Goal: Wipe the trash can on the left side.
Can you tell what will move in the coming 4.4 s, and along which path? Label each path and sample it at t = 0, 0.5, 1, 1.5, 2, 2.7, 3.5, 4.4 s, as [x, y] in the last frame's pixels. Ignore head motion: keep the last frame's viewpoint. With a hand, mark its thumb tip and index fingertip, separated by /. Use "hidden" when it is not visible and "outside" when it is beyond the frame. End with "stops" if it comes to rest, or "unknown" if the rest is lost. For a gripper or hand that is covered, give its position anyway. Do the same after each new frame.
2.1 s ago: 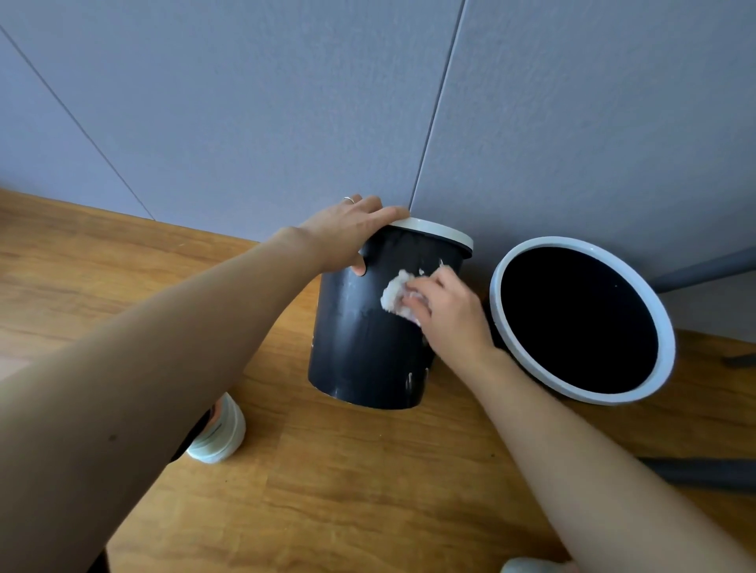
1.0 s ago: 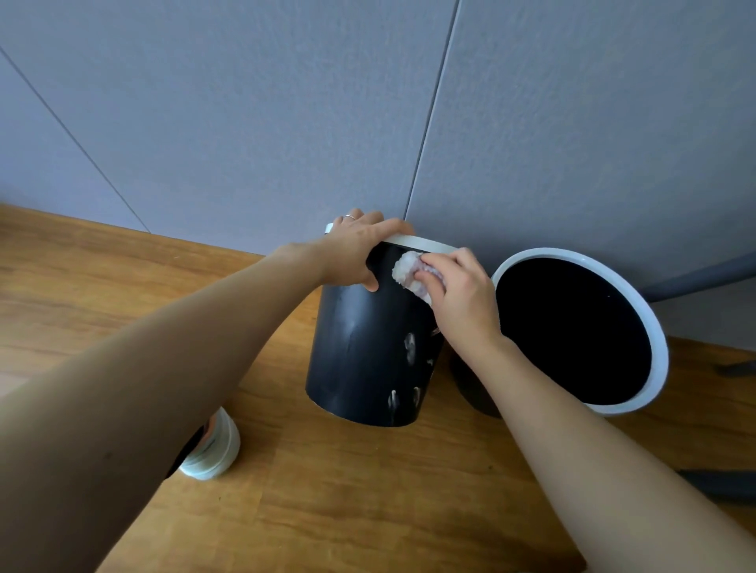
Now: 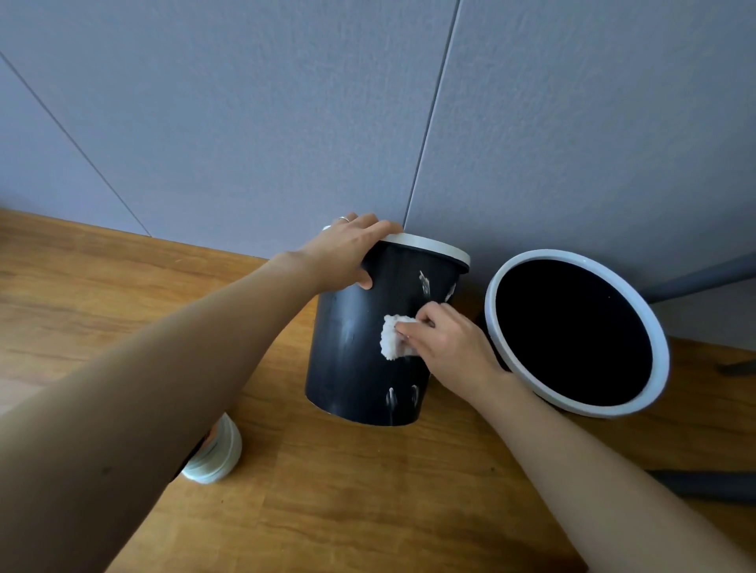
white and pink cleaning cloth: [398, 337] [411, 290] [413, 278] [403, 319] [402, 329] [397, 331] [385, 359] [380, 358]
left hand: [367, 283]/[396, 228] [363, 286]/[395, 232] [368, 286]/[396, 229] [367, 299]/[396, 232] [362, 296]/[387, 231] stops
right hand: [416, 343]/[404, 332] [426, 291]/[422, 276] [424, 279]/[422, 263] [417, 317]/[411, 308] [417, 331]/[411, 319] [412, 325]/[406, 317] [397, 364]/[396, 357] [397, 370]/[395, 362]

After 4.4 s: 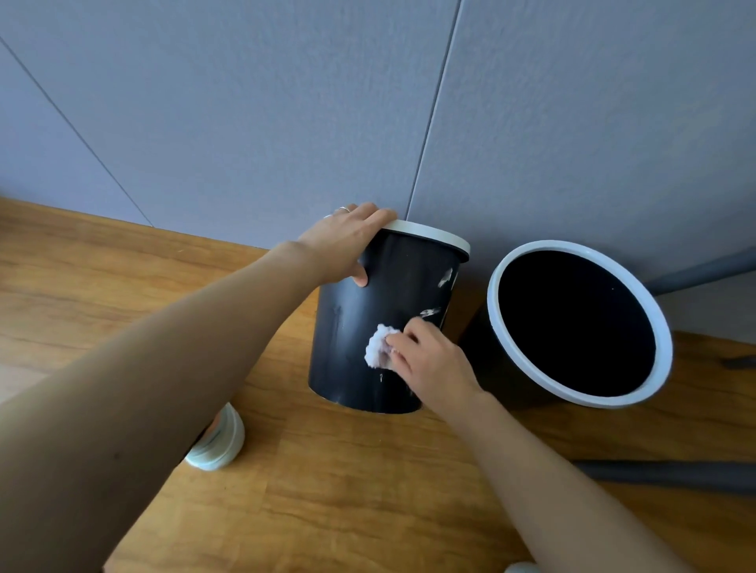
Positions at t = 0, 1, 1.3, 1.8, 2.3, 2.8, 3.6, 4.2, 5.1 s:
white and pink cleaning cloth: [382, 347] [384, 355] [379, 412] [397, 391] [387, 382] [383, 390] [394, 346] [402, 294] [401, 292]
left hand: [362, 284]/[389, 221] [358, 283]/[382, 218] [359, 282]/[392, 214] [381, 292]/[401, 219] [370, 285]/[390, 221] [366, 285]/[381, 227] [376, 286]/[389, 220] [375, 285]/[387, 223] [376, 292]/[390, 228]
right hand: [399, 360]/[396, 352] [396, 357]/[393, 351] [393, 411]/[391, 412] [411, 386]/[403, 379] [396, 394]/[391, 367] [391, 393]/[385, 374] [404, 341]/[398, 329] [412, 289]/[411, 276] [413, 285]/[408, 273]

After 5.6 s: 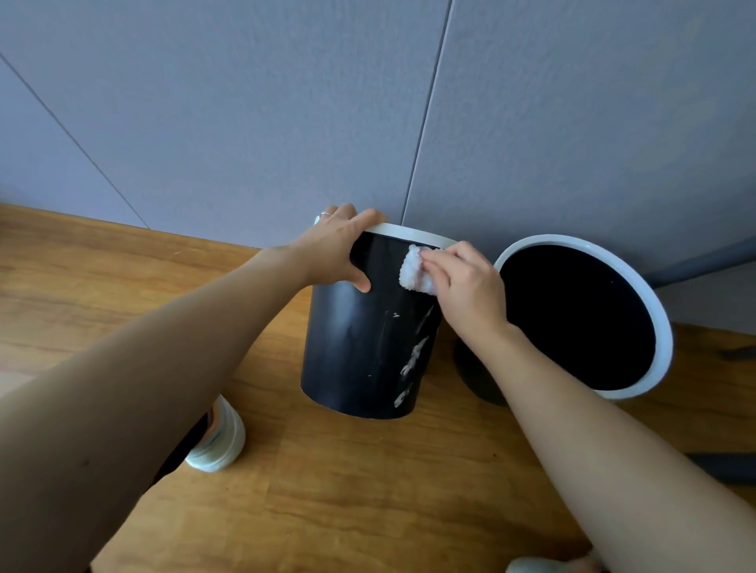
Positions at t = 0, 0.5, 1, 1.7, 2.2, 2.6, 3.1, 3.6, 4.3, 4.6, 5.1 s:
white and pink cleaning cloth: [416, 269] [420, 271] [406, 301] [381, 354] [395, 381] [395, 375] [402, 359] [415, 336] [400, 317] [403, 290] [403, 272]
left hand: [369, 288]/[382, 225] [367, 286]/[377, 225] [366, 285]/[378, 223] [369, 287]/[380, 225] [368, 283]/[370, 231] [374, 290]/[396, 214] [359, 290]/[385, 219] [361, 292]/[388, 222] [366, 294]/[395, 221] [361, 293]/[390, 220] [356, 287]/[392, 216]
right hand: [432, 264]/[427, 253] [434, 258]/[432, 248] [418, 291]/[415, 285] [388, 349]/[388, 346] [396, 383]/[397, 367] [404, 375]/[400, 356] [422, 364]/[410, 339] [422, 331]/[424, 327] [416, 323]/[422, 314] [413, 305]/[421, 283] [413, 294]/[415, 262]

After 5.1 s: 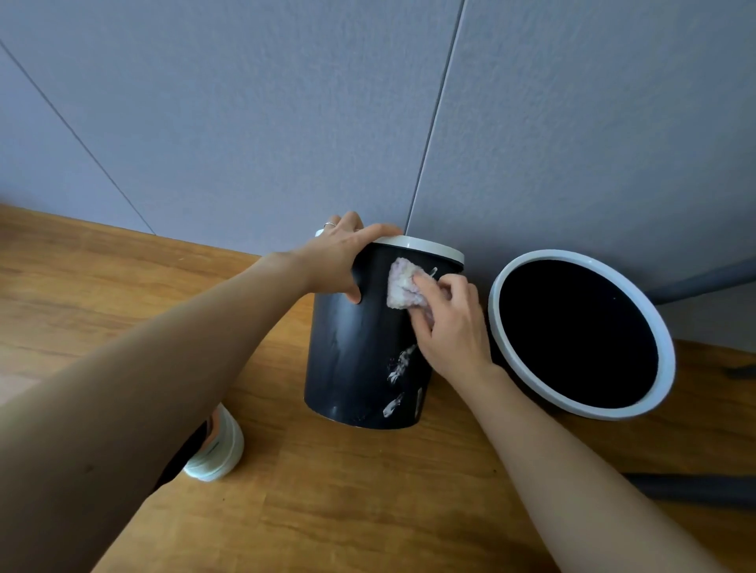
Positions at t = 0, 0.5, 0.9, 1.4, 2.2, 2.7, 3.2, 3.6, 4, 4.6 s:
white and pink cleaning cloth: [406, 285] [416, 286] [426, 281] [423, 280] [419, 275] [417, 279] [403, 300] [410, 306] [387, 383] [392, 352]
left hand: [358, 299]/[396, 229] [360, 302]/[399, 235] [371, 301]/[404, 235] [371, 295]/[391, 239] [363, 300]/[395, 233] [365, 303]/[400, 234] [367, 303]/[402, 235] [368, 301]/[403, 233] stops
right hand: [415, 307]/[418, 275] [415, 292]/[428, 283] [431, 281]/[438, 269] [430, 285]/[435, 278] [428, 275]/[432, 265] [432, 277]/[433, 272] [414, 295]/[419, 292] [420, 301]/[423, 295] [400, 380]/[403, 377] [405, 349]/[407, 345]

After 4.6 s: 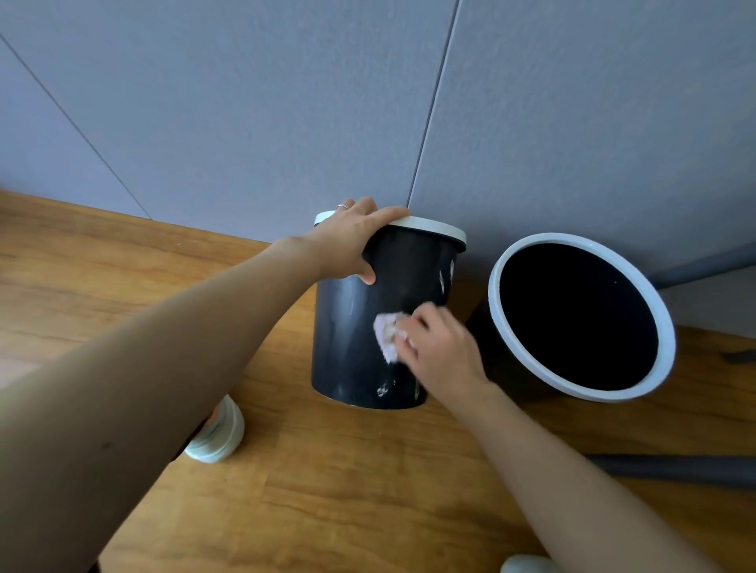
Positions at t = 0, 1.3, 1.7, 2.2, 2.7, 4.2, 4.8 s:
white and pink cleaning cloth: [391, 336] [383, 404] [407, 350] [409, 356] [392, 361] [392, 342] [396, 298]
left hand: [370, 280]/[403, 212] [372, 280]/[404, 212] [367, 280]/[399, 210] [373, 279]/[386, 215] [370, 272]/[395, 205] [367, 277]/[398, 206] [365, 279]/[398, 210]
right hand: [404, 333]/[407, 328] [389, 405]/[391, 398] [415, 349]/[415, 340] [415, 353]/[418, 341] [405, 365]/[404, 344] [393, 349]/[394, 323] [407, 295]/[403, 277]

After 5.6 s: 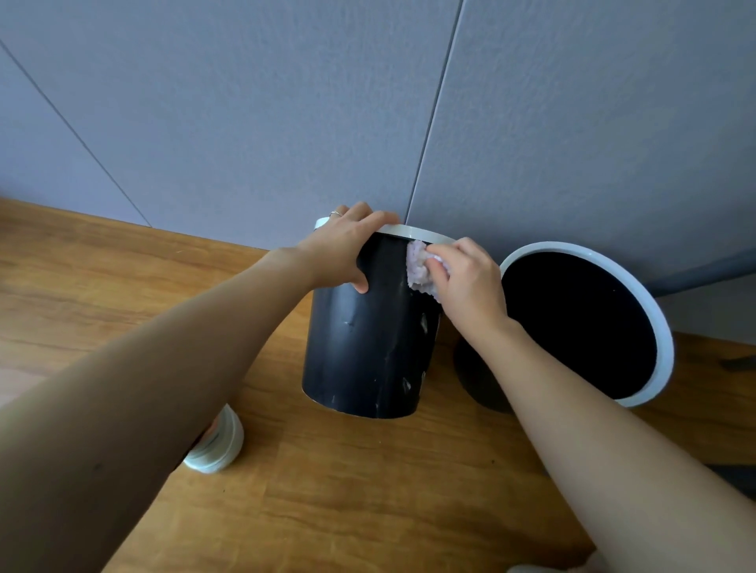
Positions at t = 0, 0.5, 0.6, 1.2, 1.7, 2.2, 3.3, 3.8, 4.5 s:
white and pink cleaning cloth: [423, 268] [414, 292] [411, 286] [391, 343] [405, 334] [386, 390] [393, 336] [380, 380] [397, 303]
left hand: [364, 292]/[395, 222] [363, 289]/[390, 220] [363, 289]/[390, 219] [366, 288]/[395, 220] [366, 288]/[394, 219] [385, 270]/[379, 221] [363, 287]/[382, 220] stops
right hand: [436, 259]/[433, 254] [426, 289]/[424, 282] [424, 280]/[422, 274] [406, 341]/[402, 337] [421, 331]/[415, 321] [399, 386]/[392, 379] [410, 329]/[402, 320] [401, 379]/[394, 377] [412, 296]/[409, 292]

